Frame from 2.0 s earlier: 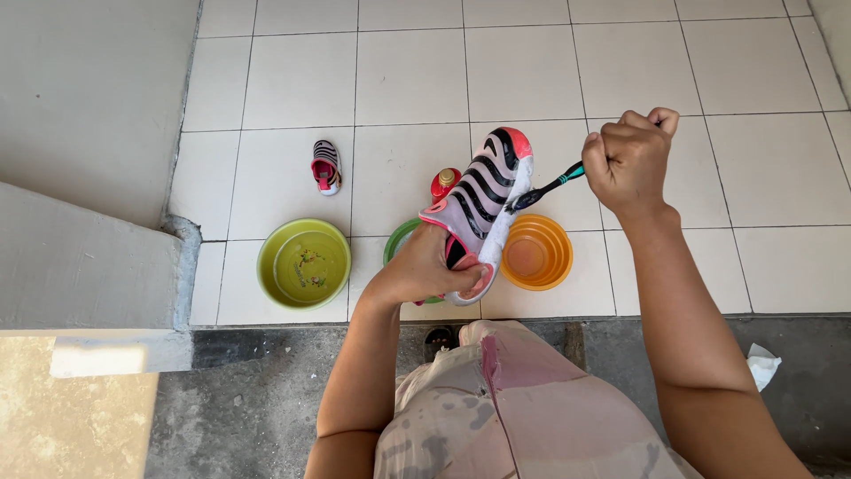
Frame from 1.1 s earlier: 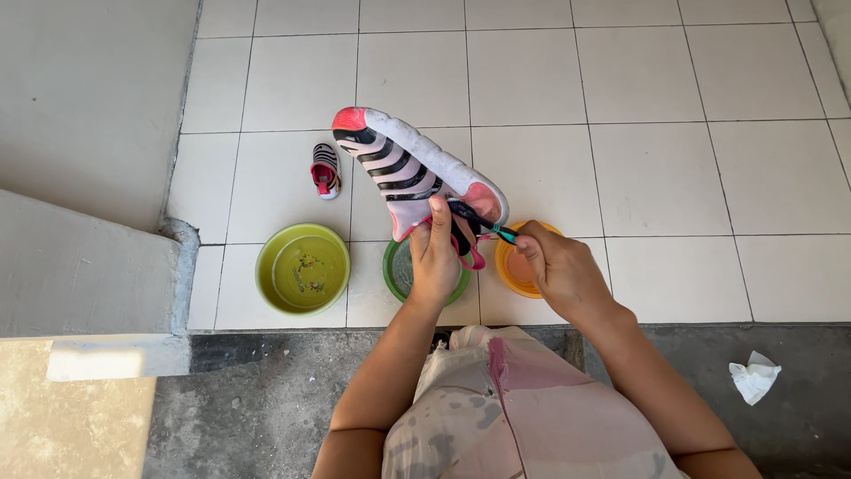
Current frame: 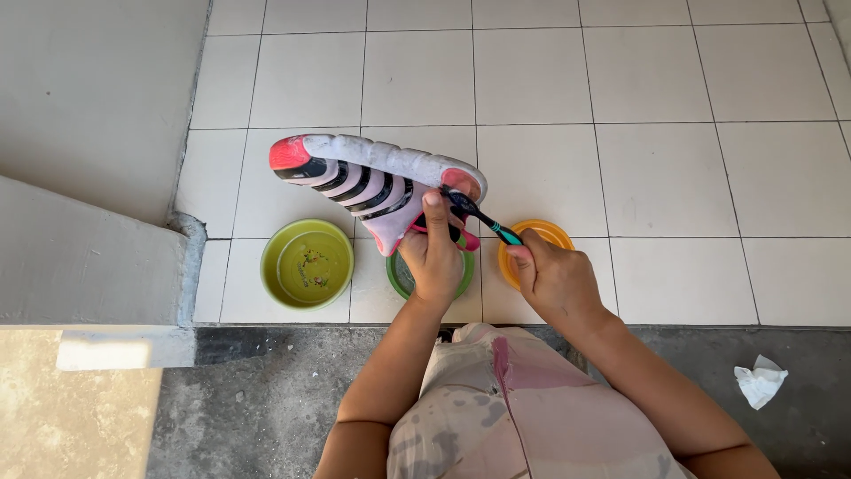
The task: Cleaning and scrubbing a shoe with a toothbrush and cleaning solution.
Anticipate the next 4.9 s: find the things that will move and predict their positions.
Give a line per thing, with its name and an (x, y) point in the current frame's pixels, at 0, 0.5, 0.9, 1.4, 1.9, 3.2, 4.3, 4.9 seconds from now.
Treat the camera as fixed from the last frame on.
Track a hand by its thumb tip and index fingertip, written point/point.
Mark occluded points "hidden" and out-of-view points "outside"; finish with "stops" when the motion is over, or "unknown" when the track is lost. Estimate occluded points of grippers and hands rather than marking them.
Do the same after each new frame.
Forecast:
pink sneaker with black stripes: (380, 182) (378, 185) (391, 184) (409, 179) (395, 176) (427, 174) (427, 228) (450, 236)
black and teal toothbrush: (500, 230) (509, 237) (507, 235) (502, 223) (509, 246) (554, 196) (497, 228) (511, 230)
left hand: (431, 199)/(451, 211) (441, 194)/(452, 200) (454, 194)/(459, 203) (468, 200)/(474, 209) (449, 194)/(458, 217) (434, 191)/(439, 219) (427, 242)/(436, 271) (446, 252)/(446, 252)
right hand: (512, 247)/(525, 251) (516, 250)/(526, 252) (514, 251)/(524, 252) (512, 247)/(521, 253) (520, 261)/(528, 260) (560, 214)/(560, 218) (510, 241)/(499, 243) (510, 237)/(528, 236)

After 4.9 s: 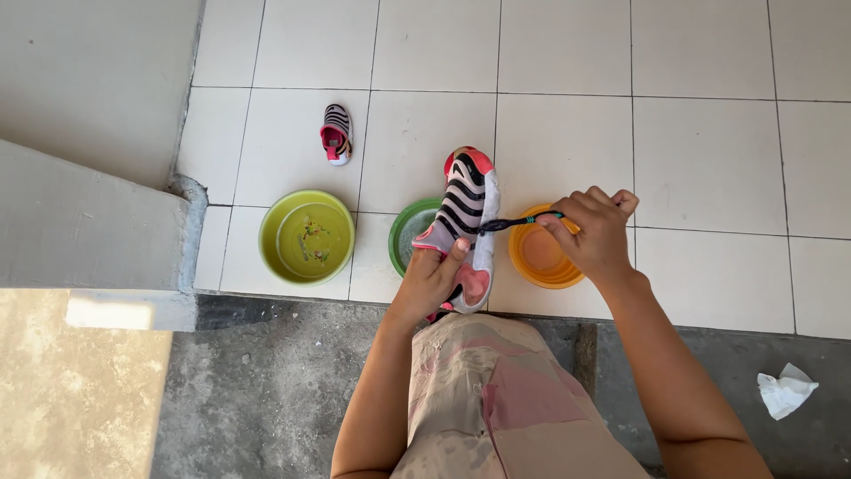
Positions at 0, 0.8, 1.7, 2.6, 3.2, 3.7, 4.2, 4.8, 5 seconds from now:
pink sneaker with black stripes: (465, 222) (463, 215) (470, 207) (475, 194) (456, 184) stops
black and teal toothbrush: (532, 220) (526, 235) (542, 216) (542, 230) (535, 237) (545, 243) (531, 245) (521, 233) (537, 233)
left hand: (460, 238)/(461, 238) (472, 253)/(464, 237) (479, 263)/(468, 256) (476, 243)/(479, 234) (467, 224)/(469, 240) (459, 221)/(460, 241) (464, 214)/(467, 237) (464, 210)/(472, 237) (459, 210)/(468, 231)
right hand: (530, 226)/(549, 226) (534, 228)/(555, 220) (544, 211)/(568, 210) (545, 231)/(571, 226) (536, 241)/(562, 239) (543, 246)/(570, 242) (539, 243)/(566, 243) (526, 235)/(550, 237) (538, 234)/(562, 238)

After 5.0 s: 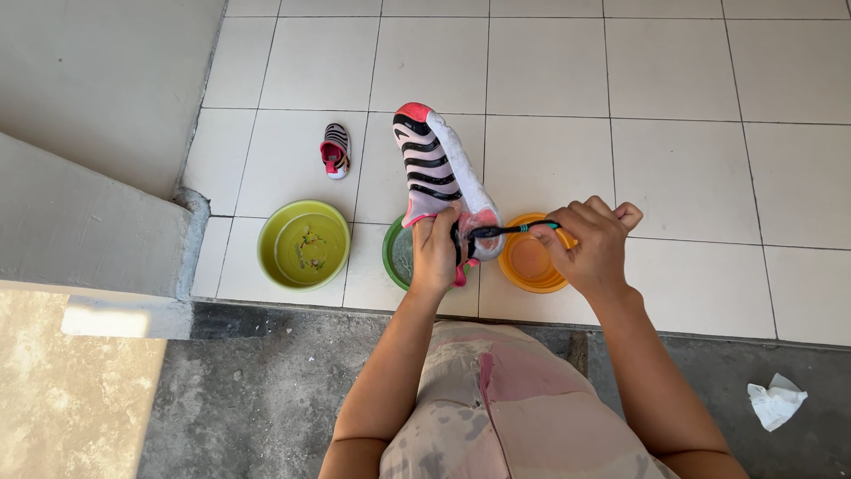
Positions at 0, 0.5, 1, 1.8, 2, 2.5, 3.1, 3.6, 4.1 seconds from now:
pink sneaker with black stripes: (437, 180) (446, 178) (442, 174) (469, 184) (483, 197) (468, 188) (459, 193) (459, 192) (478, 200)
black and teal toothbrush: (524, 228) (516, 237) (547, 221) (541, 237) (556, 209) (569, 210) (541, 241) (538, 248) (548, 221)
left hand: (448, 207)/(457, 227) (456, 206)/(463, 232) (450, 204)/(457, 228) (466, 220)/(470, 236) (475, 233)/(472, 251) (461, 220)/(462, 242) (451, 211)/(465, 219) (448, 206)/(459, 216) (461, 214)/(466, 219)
right hand: (525, 228)/(548, 232) (525, 233)/(552, 234) (542, 226)/(567, 230) (544, 232)/(565, 231) (556, 212)/(578, 218) (569, 208)/(583, 220) (540, 240)/(557, 241) (541, 242)/(558, 243) (548, 225)/(561, 233)

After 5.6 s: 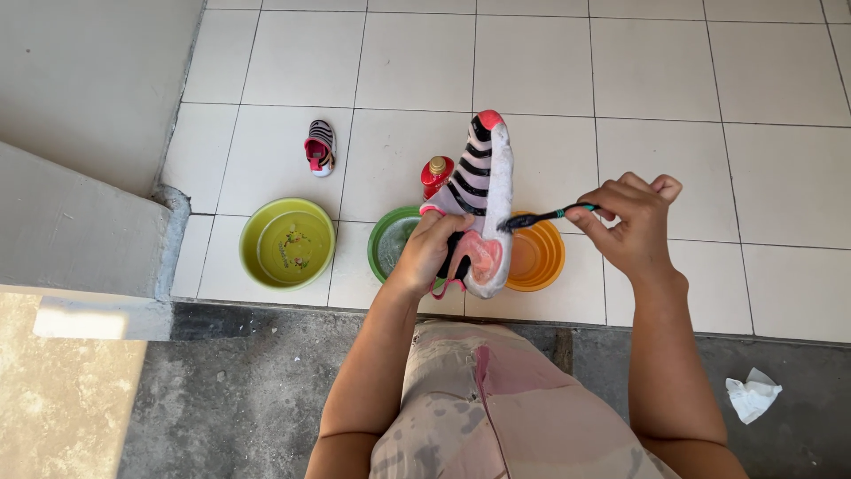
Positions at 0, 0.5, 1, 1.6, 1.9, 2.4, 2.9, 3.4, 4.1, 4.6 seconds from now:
pink sneaker with black stripes: (477, 201) (479, 200) (488, 215) (492, 211) (495, 211) (498, 209) (499, 208) (503, 215) stops
black and teal toothbrush: (560, 213) (546, 230) (568, 187) (588, 158) (588, 161) (584, 172) (573, 179) (583, 174) (573, 184) (598, 174)
left hand: (460, 214)/(464, 224) (466, 219)/(475, 234) (474, 231)/(481, 248) (480, 244)/(494, 231) (485, 247)/(493, 232) (485, 246)/(491, 238) (487, 251)/(493, 248) (487, 255)/(497, 249) (493, 258)/(500, 246) (486, 256)/(496, 247)
right hand: (556, 221)/(575, 221) (551, 226)/(575, 223) (562, 195)/(588, 198) (585, 165)/(603, 182) (586, 165)/(601, 180) (582, 175)/(595, 186) (579, 176)/(594, 186) (578, 175)/(595, 186) (578, 182)/(591, 192) (593, 178)/(605, 190)

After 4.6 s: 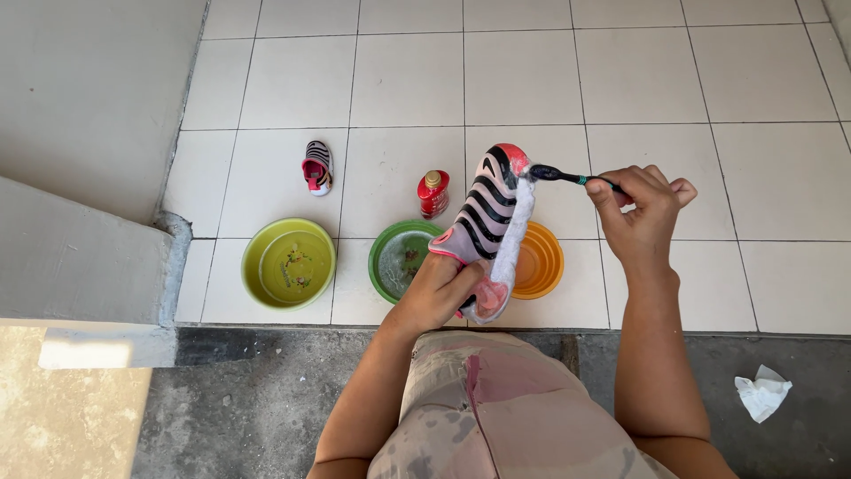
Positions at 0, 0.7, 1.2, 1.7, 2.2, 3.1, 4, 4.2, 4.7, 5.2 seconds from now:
black and teal toothbrush: (582, 180) (586, 173) (573, 202) (582, 189) (592, 180) (573, 207) (562, 226) (591, 206) (560, 226) (593, 207)
left hand: (477, 265)/(487, 256) (482, 271)/(491, 264) (476, 266)/(484, 262) (478, 272)/(480, 283) (480, 267)/(488, 263) (479, 270)/(490, 258) (478, 262)/(488, 253) (477, 263)/(489, 252) (481, 258)/(493, 239) (481, 263)/(489, 254)
right hand: (578, 184)/(591, 195) (585, 176)/(598, 190) (574, 197)/(586, 207) (583, 190)/(597, 199) (589, 188)/(606, 199) (579, 202)/(597, 209) (572, 219)/(593, 219) (582, 213)/(603, 213) (570, 222)/(593, 222) (587, 214)/(608, 217)

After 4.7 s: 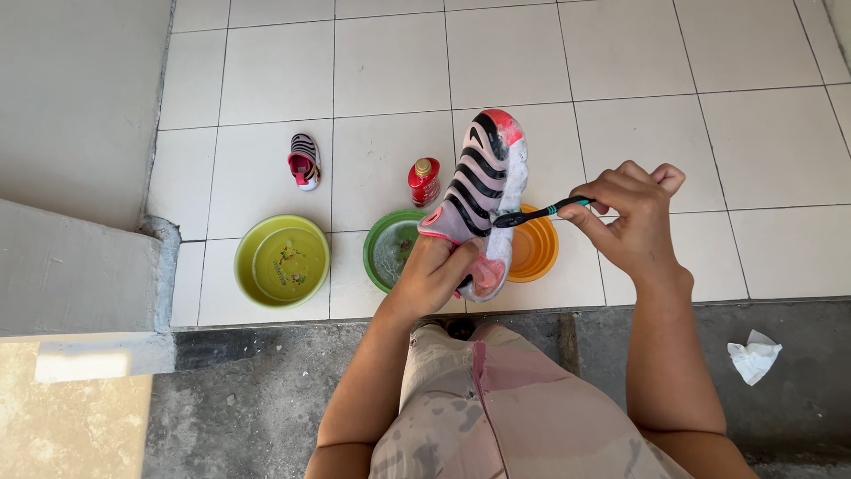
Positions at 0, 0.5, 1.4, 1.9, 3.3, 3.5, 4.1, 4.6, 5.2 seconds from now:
pink sneaker with black stripes: (481, 198) (484, 203) (478, 185) (474, 181) (486, 204) (477, 207) (446, 189) (421, 177) (416, 177)
black and teal toothbrush: (552, 209) (583, 188) (562, 211) (564, 219) (589, 164) (575, 179) (544, 223) (531, 217) (528, 211)
left hand: (474, 245)/(484, 225) (473, 250)/(481, 240) (472, 233)/(480, 222) (466, 234)/(473, 227) (470, 249)/(479, 244) (459, 256)/(475, 242) (454, 239)/(457, 251) (434, 205)/(446, 226) (425, 206)/(437, 225)
right hand: (561, 204)/(584, 203) (578, 195)/(599, 197) (563, 219)/(587, 215) (566, 223)/(587, 218) (582, 170)/(600, 179) (575, 175)/(593, 184) (549, 221)/(566, 220) (536, 220)/(558, 218) (531, 219)/(554, 219)

